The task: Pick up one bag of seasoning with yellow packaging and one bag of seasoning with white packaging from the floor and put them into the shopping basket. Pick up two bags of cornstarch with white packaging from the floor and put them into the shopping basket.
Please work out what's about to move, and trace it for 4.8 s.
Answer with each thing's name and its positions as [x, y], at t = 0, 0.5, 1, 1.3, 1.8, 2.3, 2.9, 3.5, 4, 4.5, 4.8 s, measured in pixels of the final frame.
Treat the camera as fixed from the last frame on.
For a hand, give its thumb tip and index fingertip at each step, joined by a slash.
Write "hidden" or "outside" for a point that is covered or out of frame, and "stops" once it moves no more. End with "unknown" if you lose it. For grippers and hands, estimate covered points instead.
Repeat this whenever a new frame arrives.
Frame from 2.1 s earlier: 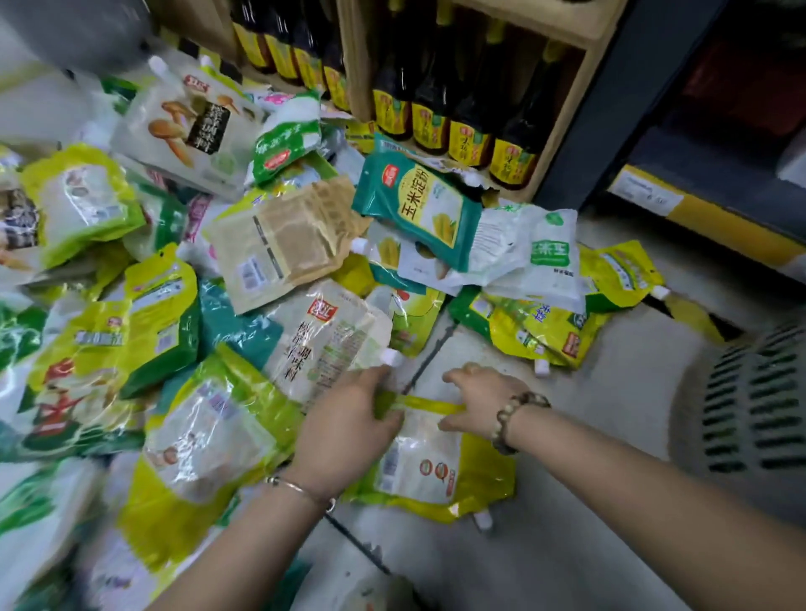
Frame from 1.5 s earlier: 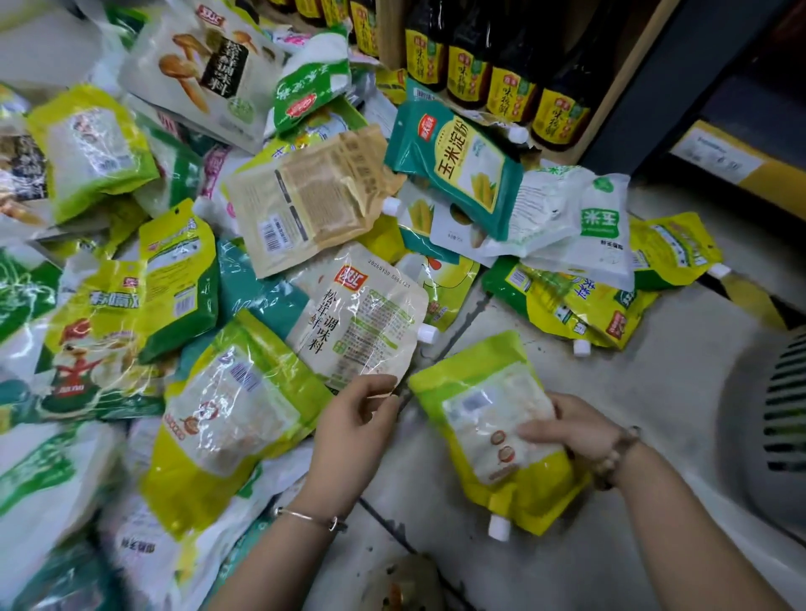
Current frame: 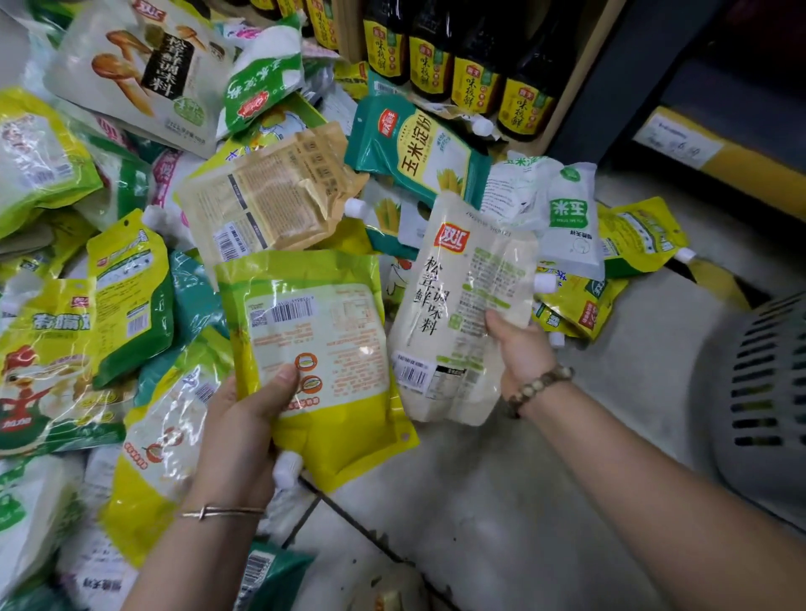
yellow spouted seasoning pouch with white label: [320, 359] [395, 213] outside outside outside outside outside outside outside stops
white matsutake seasoning pouch: [463, 311] [605, 141] hidden hidden outside outside outside outside outside hidden hidden
left hand: [297, 366]/[303, 348] [369, 210]/[381, 179] unknown
right hand: [476, 314]/[477, 306] [640, 69]/[633, 98] unknown

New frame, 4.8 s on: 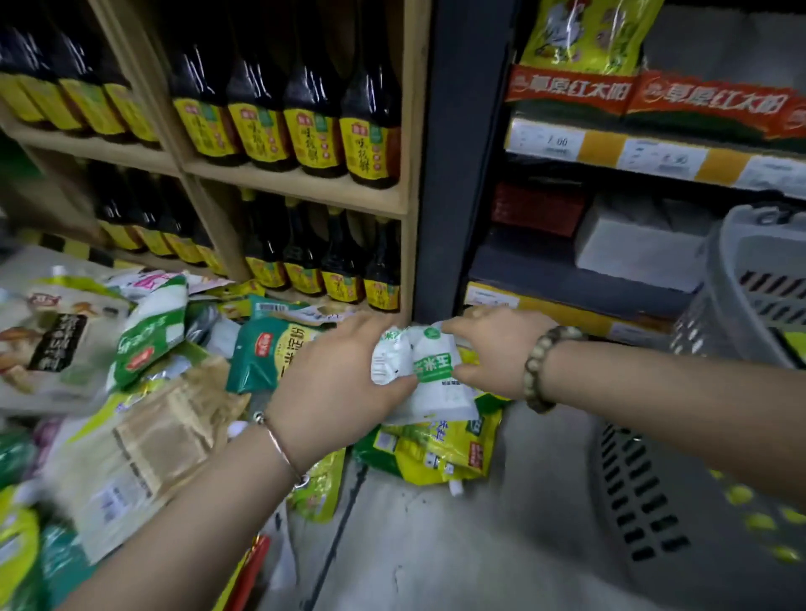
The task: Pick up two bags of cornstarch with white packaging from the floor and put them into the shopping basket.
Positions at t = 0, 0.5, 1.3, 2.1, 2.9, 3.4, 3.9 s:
white cornstarch bag: [392, 359] [392, 359] [409, 398] [349, 453] [354, 443] [371, 442] [328, 375]
white cornstarch bag: [436, 372] [436, 372] [436, 372] [426, 372] [438, 376] [476, 401] [455, 349]
left hand: [422, 373]/[405, 300] [375, 405]/[361, 368] [353, 426]/[354, 416] [344, 446]/[345, 440] [337, 427]/[348, 421] [348, 422]/[356, 416] [306, 341]/[317, 339]
right hand: [442, 356]/[431, 317] [417, 396]/[438, 402] [428, 398]/[419, 388] [458, 374]/[466, 372] [447, 370]/[446, 378] [493, 400]/[501, 393] [469, 336]/[466, 315]

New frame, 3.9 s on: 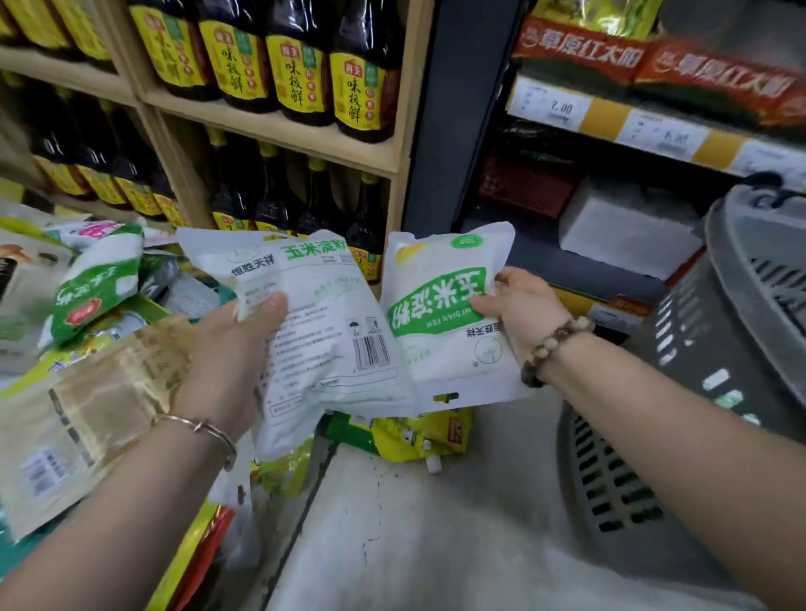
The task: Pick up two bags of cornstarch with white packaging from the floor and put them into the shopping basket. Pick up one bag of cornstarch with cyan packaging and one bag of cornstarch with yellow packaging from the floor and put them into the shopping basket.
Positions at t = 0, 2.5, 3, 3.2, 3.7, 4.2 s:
white cornstarch bag: [309, 334] [761, 461] outside [804, 450] hidden hidden
white cornstarch bag: [447, 315] outside outside outside stops
left hand: [285, 296]/[297, 294] [767, 513]/[795, 427] outside/[798, 391] outside [510, 241]/[496, 202] [334, 343]/[327, 316]
right hand: [461, 304]/[460, 281] outside outside outside [513, 257]/[499, 191] [378, 363]/[377, 328]

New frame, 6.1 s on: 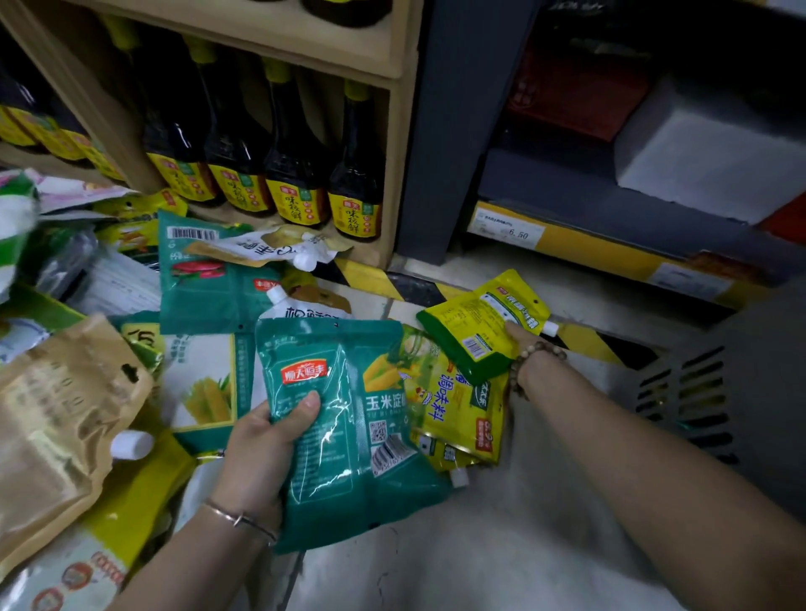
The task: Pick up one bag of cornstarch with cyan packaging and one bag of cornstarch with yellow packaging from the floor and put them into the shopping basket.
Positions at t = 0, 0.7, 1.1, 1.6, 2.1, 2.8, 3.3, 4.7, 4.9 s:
teal cornstarch bag: [346, 426] [353, 380] [360, 324] [521, 269] outside outside outside outside outside
yellow and green spouted pouch: [485, 325] [486, 340] [555, 310] hidden hidden outside outside outside outside
left hand: [323, 398]/[328, 396] [313, 340]/[329, 358] [317, 294]/[333, 313] [457, 147]/[502, 163] unknown
right hand: [504, 321]/[499, 336] [507, 325]/[503, 315] [592, 278]/[585, 264] unknown

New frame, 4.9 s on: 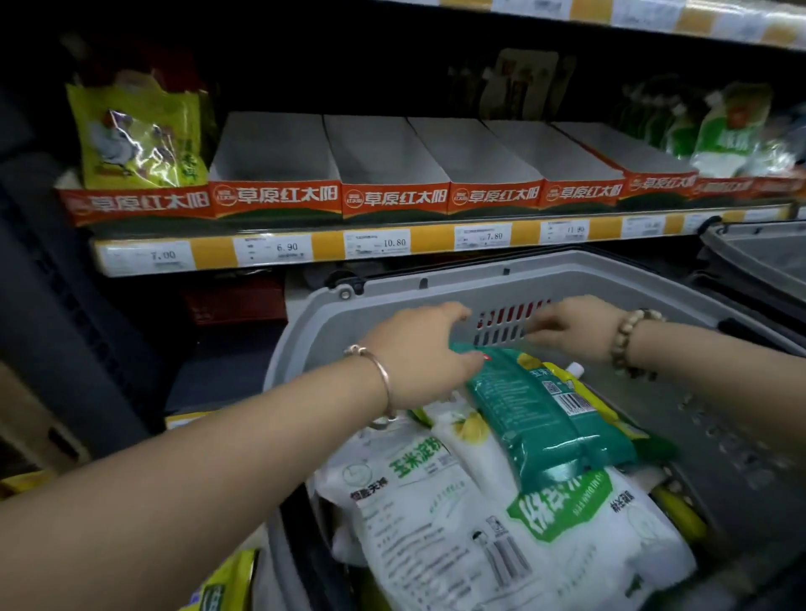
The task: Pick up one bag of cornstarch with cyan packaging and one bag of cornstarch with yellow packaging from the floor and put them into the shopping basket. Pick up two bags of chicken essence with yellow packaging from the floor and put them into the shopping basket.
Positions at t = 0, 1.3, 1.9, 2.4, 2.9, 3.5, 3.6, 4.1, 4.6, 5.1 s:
yellow chicken essence bag with chef chicken: hidden outside outside outside outside outside outside outside outside [499, 454]
yellow and green spouted pouch: outside outside outside outside outside outside outside outside [152, 287] [630, 335]
left hand: [488, 349]/[476, 305] outside outside outside outside outside outside outside outside [481, 356]/[487, 365]
right hand: [522, 335]/[523, 338] outside/[146, 591] outside/[201, 571] outside outside outside outside outside [287, 451]/[332, 418] [639, 350]/[643, 341]

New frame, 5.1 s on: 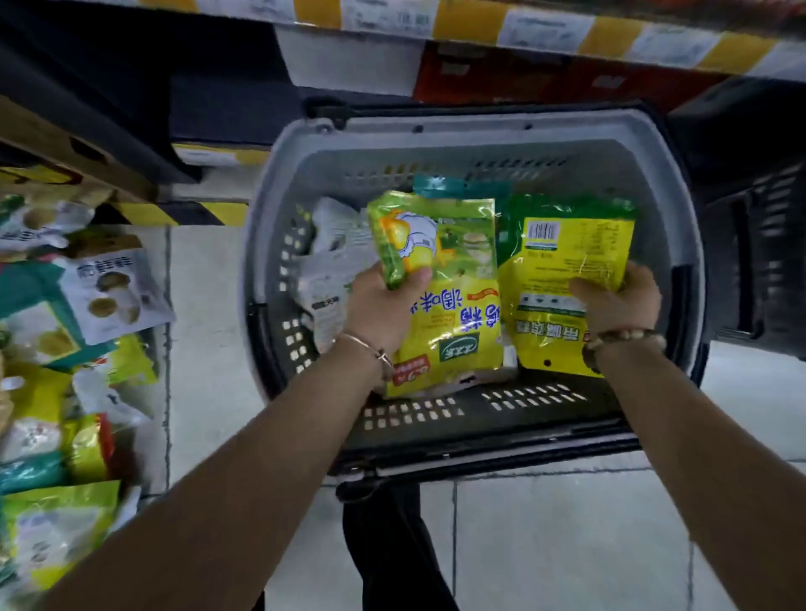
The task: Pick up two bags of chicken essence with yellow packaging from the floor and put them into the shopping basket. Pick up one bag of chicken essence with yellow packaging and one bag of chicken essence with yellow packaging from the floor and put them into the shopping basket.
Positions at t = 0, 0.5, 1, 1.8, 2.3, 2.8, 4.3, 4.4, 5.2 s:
yellow chicken essence bag with chef chicken: [438, 287] [451, 248] [448, 241] [499, 240] [499, 240] hidden hidden hidden hidden
yellow and green spouted pouch: [564, 280] [546, 254] [533, 245] [471, 277] hidden hidden hidden hidden hidden
yellow spouted seasoning pouch with white label: [57, 535] [57, 535] [57, 535] [57, 535] [57, 535] [57, 535] outside outside outside
left hand: [425, 265]/[427, 273] [479, 240]/[451, 187] [514, 281]/[506, 231] [230, 330]/[210, 300] outside outside outside outside outside
right hand: [575, 279]/[593, 265] [549, 250]/[576, 237] [514, 253]/[529, 231] [327, 324]/[334, 286] [10, 488]/[6, 442] outside outside outside outside

